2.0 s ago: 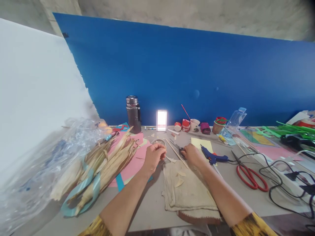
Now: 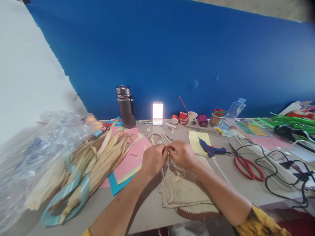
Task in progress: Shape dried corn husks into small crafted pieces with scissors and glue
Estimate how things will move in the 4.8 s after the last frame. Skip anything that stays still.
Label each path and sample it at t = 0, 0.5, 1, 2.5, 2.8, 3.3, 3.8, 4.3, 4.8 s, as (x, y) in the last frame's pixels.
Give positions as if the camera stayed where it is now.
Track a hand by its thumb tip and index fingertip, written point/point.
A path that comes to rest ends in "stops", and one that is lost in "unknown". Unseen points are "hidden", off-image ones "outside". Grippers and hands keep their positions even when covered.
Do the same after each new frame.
left hand: (165, 149)/(165, 157) (161, 148)/(161, 155) (164, 148)/(164, 156) (170, 146)/(165, 151) (169, 149)/(169, 144) (165, 150)/(165, 155) stops
right hand: (171, 149)/(167, 150) (176, 145)/(172, 144) (177, 143)/(174, 145) (174, 145)/(173, 144) (170, 144)/(174, 144) (169, 151)/(168, 154) (171, 149)/(166, 143) (174, 147)/(169, 142) (176, 145)/(171, 141)

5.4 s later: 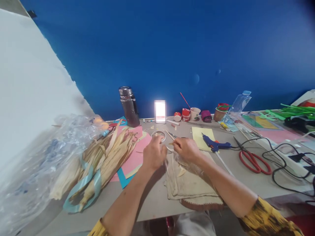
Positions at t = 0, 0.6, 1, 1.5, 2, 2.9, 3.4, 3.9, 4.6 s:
small black-handled scissors: (174, 136) (174, 136) (174, 136) (174, 136) (174, 136) (181, 139) (182, 138) (182, 135) (177, 132)
small corn husk petal: (169, 149) (169, 144) (172, 141) (171, 140) (171, 145) (165, 135) (164, 134) (164, 134) (168, 142)
left hand: (163, 144)/(165, 141) (166, 141)/(170, 139) (167, 141)/(171, 137) (170, 140)/(166, 143) (171, 142)/(169, 143) (168, 139)/(165, 141) (167, 138)/(164, 141) (166, 138)/(164, 140) (169, 139)/(165, 142)
right hand: (175, 144)/(175, 148) (172, 137)/(172, 145) (175, 143)/(177, 145) (178, 143)/(176, 143) (173, 144)/(174, 145) (184, 143)/(185, 142) (183, 140)/(185, 140) (185, 137)/(185, 137) (170, 142)/(171, 135)

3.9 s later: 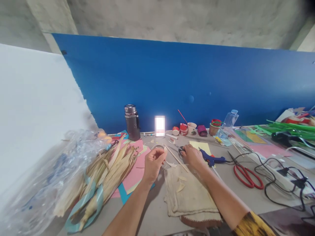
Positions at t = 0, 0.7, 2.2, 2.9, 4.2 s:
small black-handled scissors: (180, 150) (176, 147) (171, 160) (172, 154) (175, 153)
small corn husk petal: (165, 149) (168, 156) (162, 152) (161, 150) (165, 152)
right hand: (183, 151)/(183, 152) (170, 157)/(170, 150) (169, 166)/(173, 170) (171, 161)/(174, 168) (169, 160)/(173, 161)

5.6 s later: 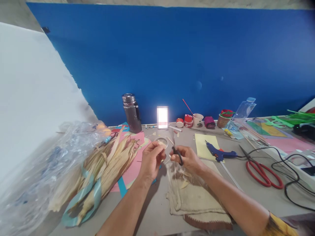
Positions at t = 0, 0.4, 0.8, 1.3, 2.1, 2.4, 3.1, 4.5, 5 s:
small black-handled scissors: (175, 150) (182, 145) (183, 146) (178, 148) (173, 157) (175, 153) (174, 153) (175, 151) (177, 152)
small corn husk petal: (163, 146) (172, 152) (175, 157) (168, 152) (162, 147) (163, 148) (166, 151) (173, 151) (174, 153)
left hand: (165, 146)/(161, 149) (171, 150)/(170, 151) (174, 155)/(172, 157) (170, 152)/(166, 155) (163, 148)/(161, 150) (163, 148)/(162, 151) (165, 151)/(163, 153) (174, 152)/(170, 153) (175, 152)/(174, 153)
right hand: (170, 157)/(172, 157) (175, 153)/(177, 151) (177, 156)/(178, 153) (176, 153)/(178, 160) (170, 163)/(179, 170) (175, 159)/(176, 167) (171, 158)/(179, 166) (175, 155)/(177, 154) (175, 155)/(176, 154)

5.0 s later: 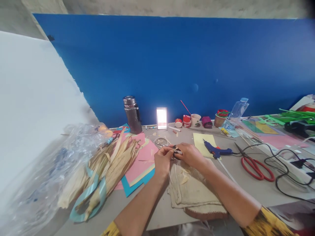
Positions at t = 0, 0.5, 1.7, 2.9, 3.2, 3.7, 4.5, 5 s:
small black-handled scissors: (176, 150) (178, 142) (176, 139) stops
small corn husk petal: (174, 151) (150, 138) (149, 141) (176, 142) (176, 143) (177, 143) (176, 144) (175, 145)
left hand: (175, 150)/(174, 151) (154, 138)/(150, 141) (159, 148)/(160, 151) (175, 149)/(172, 153) (175, 148)/(172, 153) (176, 149)/(173, 155) (175, 148)/(172, 152) (176, 150)/(174, 154)
right hand: (175, 154)/(175, 153) (180, 145)/(181, 146) (177, 143)/(178, 147) (177, 147)/(178, 148) stops

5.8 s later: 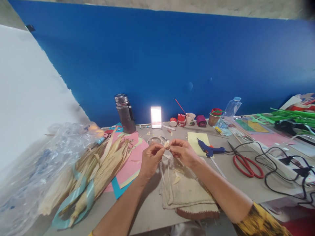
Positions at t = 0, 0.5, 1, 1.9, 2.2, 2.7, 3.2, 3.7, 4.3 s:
small corn husk petal: (166, 144) (160, 142) (166, 143) (170, 143) (172, 139) (168, 143) (174, 138) (164, 149) (163, 139)
small corn husk petal: (165, 145) (156, 141) (165, 143) (167, 143) (166, 144) (161, 142) (159, 153) (165, 153) (174, 154)
left hand: (165, 149)/(164, 152) (161, 148)/(160, 150) (165, 148)/(164, 153) (168, 151)/(166, 153) (167, 149)/(165, 152) (163, 147)/(161, 150) (159, 152)/(157, 152) (167, 150)/(164, 153) (164, 139)/(160, 138)
right hand: (169, 149)/(169, 147) (167, 148)/(168, 148) (169, 149)/(167, 148) (170, 145)/(171, 149) (172, 142)/(173, 145) (168, 144)/(170, 149) (174, 140)/(176, 145) (168, 153)/(166, 155) (217, 151)/(209, 148)

